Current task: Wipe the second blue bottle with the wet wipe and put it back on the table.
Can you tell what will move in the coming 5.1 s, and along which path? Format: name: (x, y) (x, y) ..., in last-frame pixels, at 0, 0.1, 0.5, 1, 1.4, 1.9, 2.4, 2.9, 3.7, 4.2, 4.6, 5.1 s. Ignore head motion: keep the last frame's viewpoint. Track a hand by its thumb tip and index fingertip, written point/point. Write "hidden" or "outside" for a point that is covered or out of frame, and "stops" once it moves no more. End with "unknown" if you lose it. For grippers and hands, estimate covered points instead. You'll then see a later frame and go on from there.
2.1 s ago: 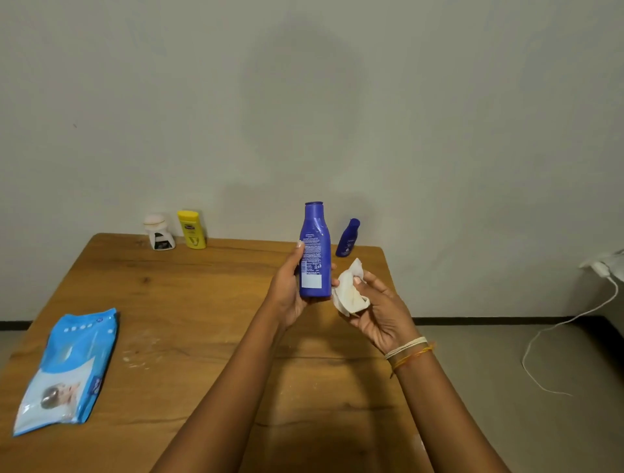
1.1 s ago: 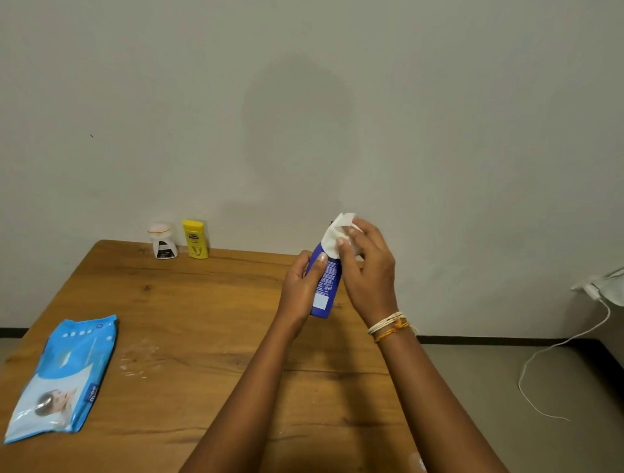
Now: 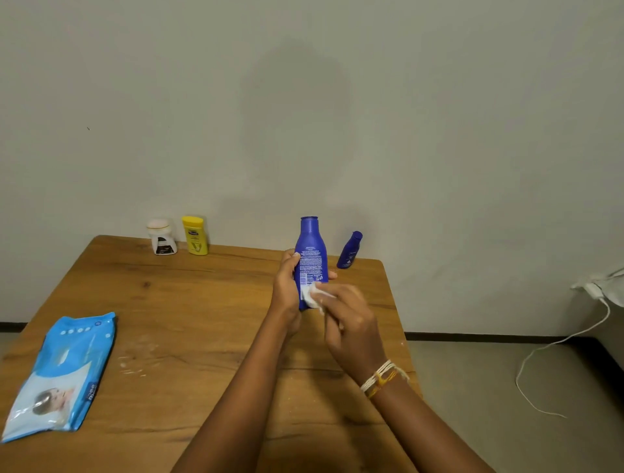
blue lotion bottle: (311, 263) (313, 266) (308, 263) (317, 265) (316, 265) (301, 269) (315, 274) (328, 277) (325, 284) (324, 283) (336, 280) (330, 286)
white wet wipe: (314, 295) (330, 257) (302, 262) (313, 243) (322, 299) (309, 303) (319, 248) (354, 248) (381, 242) (338, 250) (372, 258) (344, 261)
left hand: (302, 254)/(314, 255) (300, 256)/(319, 257) (296, 255)/(312, 252) (305, 256)/(322, 252) (302, 259)/(326, 261) (287, 264)/(313, 269) (300, 265)/(324, 270) (318, 269)/(333, 274) (325, 296)/(331, 266) (326, 299)/(330, 268) (336, 296)/(343, 266) (331, 298)/(338, 268)
right hand: (319, 307)/(315, 288) (335, 266)/(333, 250) (305, 285)/(300, 265) (315, 259)/(313, 239) (326, 308)/(325, 290) (314, 322)/(307, 301) (317, 270)/(323, 248) (368, 255)/(362, 241) (391, 244)/(388, 227) (342, 272)/(340, 247) (372, 256)/(379, 242) (349, 268)/(351, 258)

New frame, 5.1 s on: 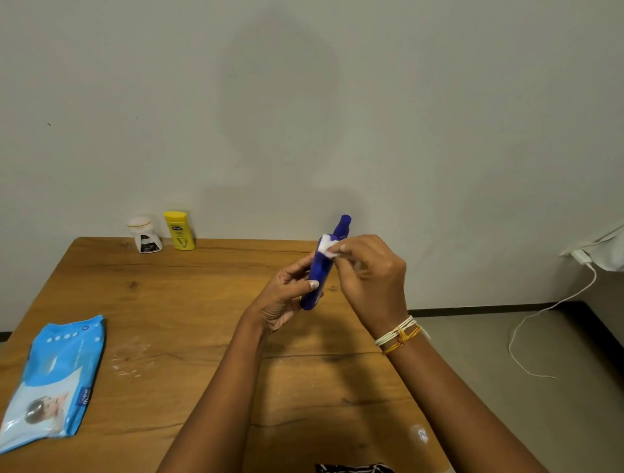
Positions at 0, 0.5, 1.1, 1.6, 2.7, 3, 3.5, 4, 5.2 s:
blue lotion bottle: (318, 273) (320, 276) (322, 273) (319, 255) (310, 268) (311, 269) (305, 270) (315, 270) (300, 261)
white wet wipe: (329, 247) (331, 251) (328, 228) (315, 292) (355, 225) (337, 221) (308, 244) (328, 239) (321, 291)
left hand: (319, 286)/(325, 255) (322, 288)/(330, 258) (327, 271)/(328, 248) (319, 249)/(320, 236) (314, 261)/(316, 253) (298, 246)/(327, 256) (302, 251)/(319, 252) (308, 250)/(321, 251) (293, 246)/(308, 253)
right hand: (335, 254)/(336, 244) (331, 260)/(337, 249) (334, 255)/(333, 225) (332, 309)/(318, 286) (371, 233)/(367, 211) (354, 228)/(343, 211) (312, 277)/(300, 246) (334, 263)/(331, 239) (345, 304)/(334, 282)

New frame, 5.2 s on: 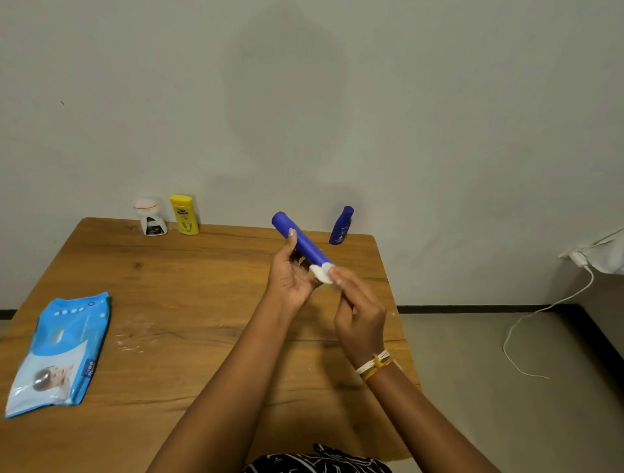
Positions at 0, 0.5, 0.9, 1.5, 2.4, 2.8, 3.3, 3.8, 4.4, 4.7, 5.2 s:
blue lotion bottle: (303, 245) (309, 261) (296, 257) (295, 259) (304, 265) (316, 271) (316, 270) (313, 262) (309, 275) stops
white wet wipe: (323, 273) (293, 219) (300, 277) (296, 266) (315, 287) (313, 232) (339, 258) (323, 290) (334, 262) (321, 290) (333, 273)
left hand: (297, 230)/(310, 238) (311, 238)/(320, 239) (298, 235)/(308, 244) (292, 234)/(309, 250) (306, 240)/(307, 241) (304, 247)/(327, 254) (307, 248)/(316, 246) (307, 239)/(317, 246) (309, 270)/(320, 268) (299, 277)/(313, 270) (309, 271)/(320, 273)
right hand: (345, 286)/(335, 265) (314, 227)/(302, 213) (315, 307)/(298, 287) (299, 299)/(290, 274) (332, 307)/(317, 289) (322, 248)/(314, 231) (358, 279)/(345, 258) (328, 321)/(318, 296) (334, 293)/(325, 262) (337, 317)/(318, 296) (342, 302)/(330, 275)

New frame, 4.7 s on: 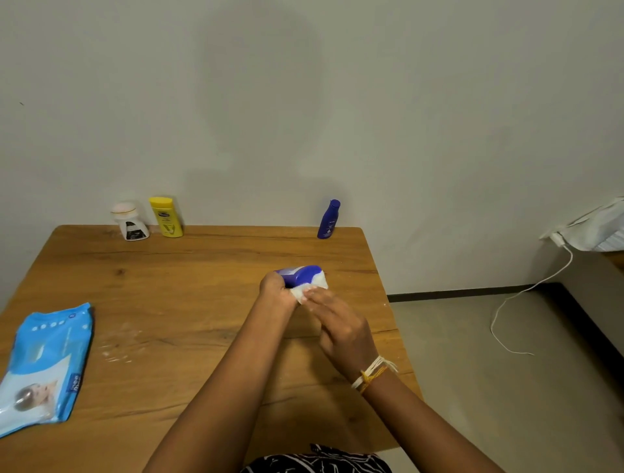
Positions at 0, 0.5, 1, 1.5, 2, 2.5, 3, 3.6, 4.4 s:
blue lotion bottle: (298, 277) (299, 277) (319, 272) (306, 264) (301, 265) (301, 241) (307, 212) (307, 217) (307, 219)
white wet wipe: (310, 288) (322, 269) (345, 228) (346, 249) (311, 255) (322, 265) (319, 233) (310, 245) (307, 245)
left hand: (288, 275)/(302, 267) (298, 269)/(309, 269) (326, 261)/(329, 240) (328, 257)/(304, 232) (322, 262)/(302, 240) (291, 228)/(301, 227) (313, 223)/(299, 209) (304, 221)/(301, 213) (305, 227)/(302, 212)
right hand: (328, 314)/(308, 293) (333, 298)/(319, 272) (364, 236)/(348, 220) (361, 258)/(352, 239) (329, 273)/(315, 253) (310, 251)/(307, 249) (313, 224)/(316, 219) (304, 237)/(314, 231) (304, 238)/(312, 236)

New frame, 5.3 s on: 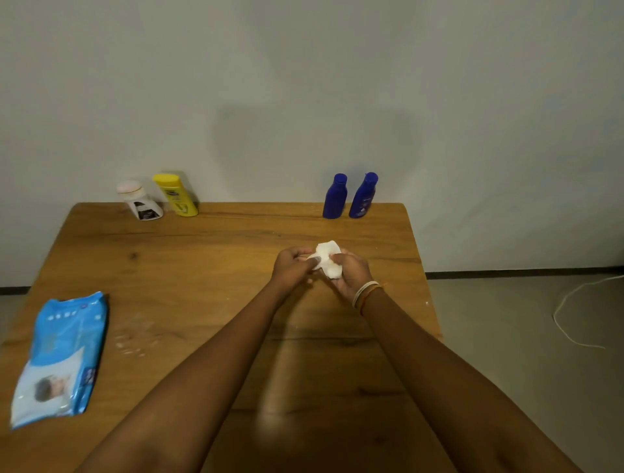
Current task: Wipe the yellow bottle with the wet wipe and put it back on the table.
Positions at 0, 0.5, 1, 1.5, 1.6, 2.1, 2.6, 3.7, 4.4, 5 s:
white wet wipe: (327, 258) (270, 304) (194, 273) (196, 234) (197, 233) (206, 236) (229, 236) (247, 218) (142, 218) (235, 191)
yellow lotion bottle: (176, 195) (176, 195) (176, 195) (176, 195) (176, 195) (178, 193) (196, 218) (181, 245) (180, 271) (210, 246)
left hand: (317, 259)/(311, 252) (250, 303)/(253, 301) (144, 271)/(161, 269) (173, 212)/(167, 207) (184, 206)/(170, 203) (190, 189)/(178, 192) (210, 207)/(207, 210) (137, 204)/(209, 210) (150, 229)/(204, 238) (164, 198)/(240, 209)
right hand: (327, 261)/(327, 254) (272, 292)/(269, 292) (190, 276)/(195, 270) (194, 234)/(195, 230) (195, 233)/(197, 229) (205, 235)/(206, 231) (227, 233)/(230, 230) (243, 215)/(244, 204) (172, 229)/(126, 210) (253, 203)/(229, 171)

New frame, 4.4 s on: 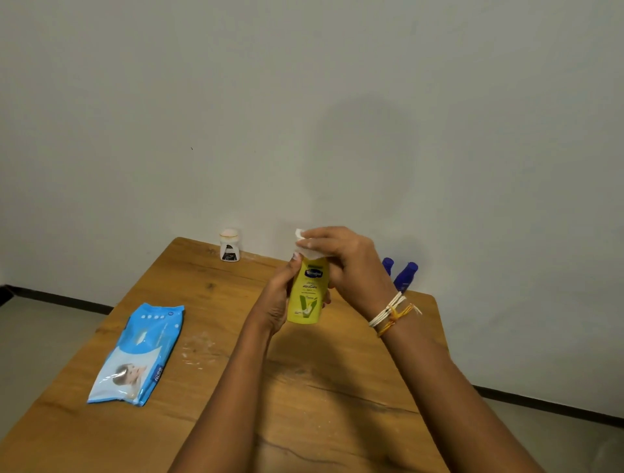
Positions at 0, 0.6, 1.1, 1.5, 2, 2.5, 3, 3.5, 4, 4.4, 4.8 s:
white wet wipe: (308, 244) (358, 242) (386, 226) (376, 202) (317, 238) (326, 200) (342, 241) (319, 288) (298, 263) (325, 217) (320, 288)
yellow lotion bottle: (309, 283) (329, 272) (328, 244) (331, 242) (318, 245) (325, 249) (326, 250) (309, 249) (310, 250) (323, 255) (314, 255)
left hand: (300, 253)/(328, 266) (317, 237)/(348, 255) (309, 214)/(346, 226) (311, 210)/(348, 222) (298, 215)/(328, 225) (310, 225)/(337, 230) (306, 225)/(335, 232) (288, 226)/(319, 235) (291, 226)/(318, 237) (305, 230)/(328, 235) (294, 234)/(321, 242)
right hand: (321, 254)/(302, 238) (368, 250)/(357, 230) (397, 223)/(412, 203) (380, 200)/(388, 184) (313, 272)/(309, 245) (330, 228)/(328, 207) (355, 248)/(343, 242) (329, 299)/(321, 289) (315, 282)/(301, 268) (331, 231)/(328, 221) (340, 302)/(325, 296)

